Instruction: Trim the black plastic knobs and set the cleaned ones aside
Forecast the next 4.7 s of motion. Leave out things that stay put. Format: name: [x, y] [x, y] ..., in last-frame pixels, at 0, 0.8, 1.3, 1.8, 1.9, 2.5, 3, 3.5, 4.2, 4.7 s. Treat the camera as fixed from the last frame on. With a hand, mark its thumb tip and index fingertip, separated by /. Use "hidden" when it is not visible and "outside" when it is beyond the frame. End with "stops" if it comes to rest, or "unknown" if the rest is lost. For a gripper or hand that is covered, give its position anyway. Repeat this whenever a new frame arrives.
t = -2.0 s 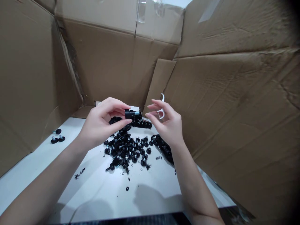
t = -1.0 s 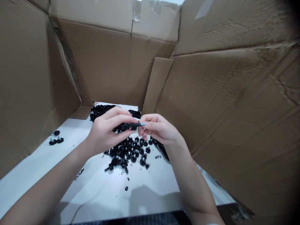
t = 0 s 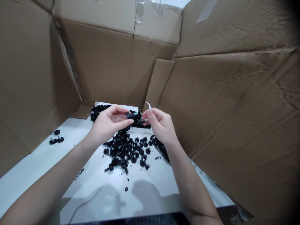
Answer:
black plastic knob with metal stud: [131, 117] [135, 122] [115, 108] [130, 117] [133, 121] [125, 112] [116, 107] [126, 113] [133, 117] [133, 117]
white plastic pick tool with curved tip: [150, 112] [151, 113] [194, 100] [156, 109] [151, 110] [156, 111] [187, 103] [158, 107] [144, 117] [142, 116]
left hand: [133, 120]/[128, 113] [134, 125]/[134, 122] [117, 115]/[114, 107] [128, 116]/[130, 115] [132, 119]/[135, 119] [128, 117]/[125, 111] [118, 113]/[115, 105] [125, 108]/[130, 109] [131, 114]/[132, 116] [132, 121]/[132, 116]
right hand: [145, 111]/[142, 117] [141, 116]/[142, 122] [182, 98]/[180, 103] [141, 121]/[142, 105] [137, 130]/[138, 108] [145, 112]/[145, 117] [176, 99]/[174, 104] [145, 111]/[149, 100] [134, 118]/[133, 120] [135, 115]/[135, 118]

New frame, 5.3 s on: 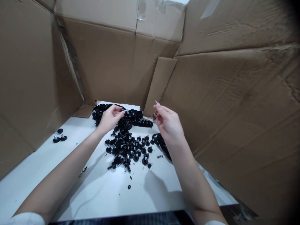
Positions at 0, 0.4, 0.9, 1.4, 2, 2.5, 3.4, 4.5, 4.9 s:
black plastic knob with metal stud: [123, 111] [120, 105] [109, 104] [132, 115] [135, 117] [139, 121] [138, 120] [141, 123] [140, 119]
white plastic pick tool with curved tip: [157, 109] [171, 107] [172, 111] [150, 114] [150, 116] [161, 112] [154, 117] [162, 115] [160, 115]
left hand: [125, 112]/[123, 111] [116, 103]/[122, 103] [108, 105]/[110, 100] [132, 119]/[134, 109] [135, 120]/[136, 111] [137, 122]/[139, 113] [136, 123]/[140, 113] [141, 126]/[145, 116] [138, 122]/[144, 112]
right hand: [155, 103]/[154, 108] [162, 107]/[160, 110] [164, 113]/[164, 115] [142, 119]/[135, 118] [144, 120]/[137, 121] [153, 114]/[149, 119] [147, 122]/[142, 124] [153, 120]/[148, 125] [148, 124]/[143, 124]

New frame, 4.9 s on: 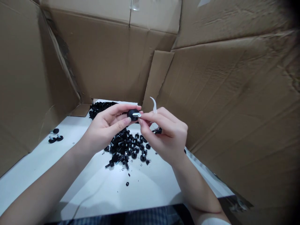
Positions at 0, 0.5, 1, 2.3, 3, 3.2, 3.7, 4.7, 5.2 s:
black plastic knob with metal stud: [134, 115] [130, 113] [134, 116] [135, 116] [134, 115] [134, 115] [134, 115] [135, 115] [125, 104]
white plastic pick tool with curved tip: [155, 109] [165, 114] [154, 116] [153, 114] [153, 111] [152, 112] [154, 111] [151, 112] [174, 102]
left hand: [131, 118]/[137, 107] [127, 116]/[133, 105] [130, 117]/[135, 108] [133, 121]/[136, 110] [132, 119]/[135, 108] [132, 121]/[136, 109] [132, 120]/[133, 108] [134, 123]/[136, 111] [121, 106]/[126, 98]
right hand: [143, 120]/[138, 120] [146, 125]/[142, 126] [141, 126]/[135, 124] [145, 120]/[136, 124] [143, 117]/[137, 119] [144, 118]/[136, 120] [144, 116]/[137, 120] [144, 118]/[139, 126] [162, 105]/[157, 106]

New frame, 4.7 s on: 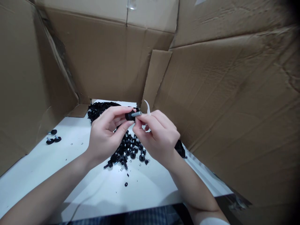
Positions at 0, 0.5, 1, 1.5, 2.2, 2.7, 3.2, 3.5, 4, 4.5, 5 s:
black plastic knob with metal stud: [131, 115] [120, 103] [131, 114] [131, 114] [132, 114] [119, 103] [111, 113] [64, 126] [61, 133] stops
black plastic knob with metal stud: hidden hidden hidden hidden hidden hidden hidden hidden hidden [112, 137] [138, 118]
white plastic pick tool with curved tip: [148, 112] [172, 101] [152, 110] [147, 112] [149, 112] [175, 98] [182, 101] [183, 99] [173, 102] [169, 102] [153, 116]
left hand: [131, 123]/[133, 111] [118, 106]/[122, 98] [129, 118]/[131, 108] [131, 121]/[133, 110] [127, 120]/[130, 114] [118, 107]/[122, 98] [113, 115]/[113, 110] [69, 128]/[69, 123] [88, 133]/[89, 128] [115, 138]/[114, 137] [145, 118]/[137, 121]
right hand: [141, 117]/[136, 126] [159, 104]/[155, 106] [142, 117]/[134, 116] [140, 117]/[135, 120] [141, 119]/[137, 125] [166, 100]/[162, 105] [171, 102]/[175, 111] [172, 100]/[177, 110] [163, 103]/[165, 112] [159, 103]/[160, 113] [140, 116]/[139, 117]

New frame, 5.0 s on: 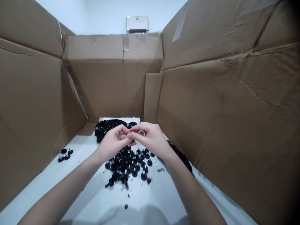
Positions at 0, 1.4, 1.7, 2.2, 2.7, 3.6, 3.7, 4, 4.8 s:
black plastic knob with metal stud: [130, 134] [122, 134] [124, 134] [119, 134] [121, 134] [123, 130] [123, 129] [119, 127] [127, 130]
white plastic pick tool with curved tip: [142, 133] [144, 124] [142, 128] [151, 117] [145, 120] [133, 127] [134, 124] [150, 117] [135, 124]
left hand: [135, 135]/[130, 137] [129, 136]/[119, 132] [130, 138]/[122, 135] [124, 138]/[121, 131] [124, 136]/[123, 132] [125, 132]/[123, 129] [125, 131]/[122, 129] [123, 131]/[117, 126] [125, 123]/[130, 134]
right hand: [130, 133]/[130, 134] [129, 129]/[129, 134] [126, 130]/[126, 136] [144, 116]/[145, 123] [124, 136]/[124, 137] [129, 128]/[132, 132] [131, 124]/[134, 129] [143, 118]/[144, 124] [128, 128]/[129, 132]

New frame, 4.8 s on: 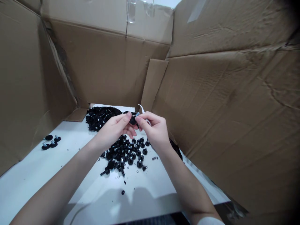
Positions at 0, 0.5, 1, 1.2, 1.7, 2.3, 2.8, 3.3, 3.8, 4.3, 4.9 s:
black plastic knob with metal stud: [134, 119] [127, 119] [125, 115] [123, 115] [131, 118] [108, 107] [116, 111] [130, 120] [128, 121] [98, 101] [120, 113]
white plastic pick tool with curved tip: [143, 113] [146, 115] [151, 110] [147, 109] [140, 113] [169, 104] [148, 111] [150, 110] [153, 109] [187, 100] [168, 105]
left hand: [133, 111]/[136, 124] [134, 123]/[126, 119] [130, 120]/[120, 115] [128, 118]/[119, 114] [136, 125]/[128, 119] [112, 113]/[105, 107] [117, 108]/[118, 109] [136, 126]/[127, 120] [133, 125]/[126, 121] [101, 105]/[97, 98] [119, 111]/[120, 112]
right hand: [135, 117]/[135, 122] [139, 119]/[137, 126] [143, 113]/[144, 119] [138, 115]/[137, 114] [133, 119]/[132, 120] [161, 103]/[160, 107] [137, 118]/[138, 111] [132, 118]/[132, 124] [142, 111]/[143, 116] [176, 102]/[175, 106] [157, 106]/[154, 107]

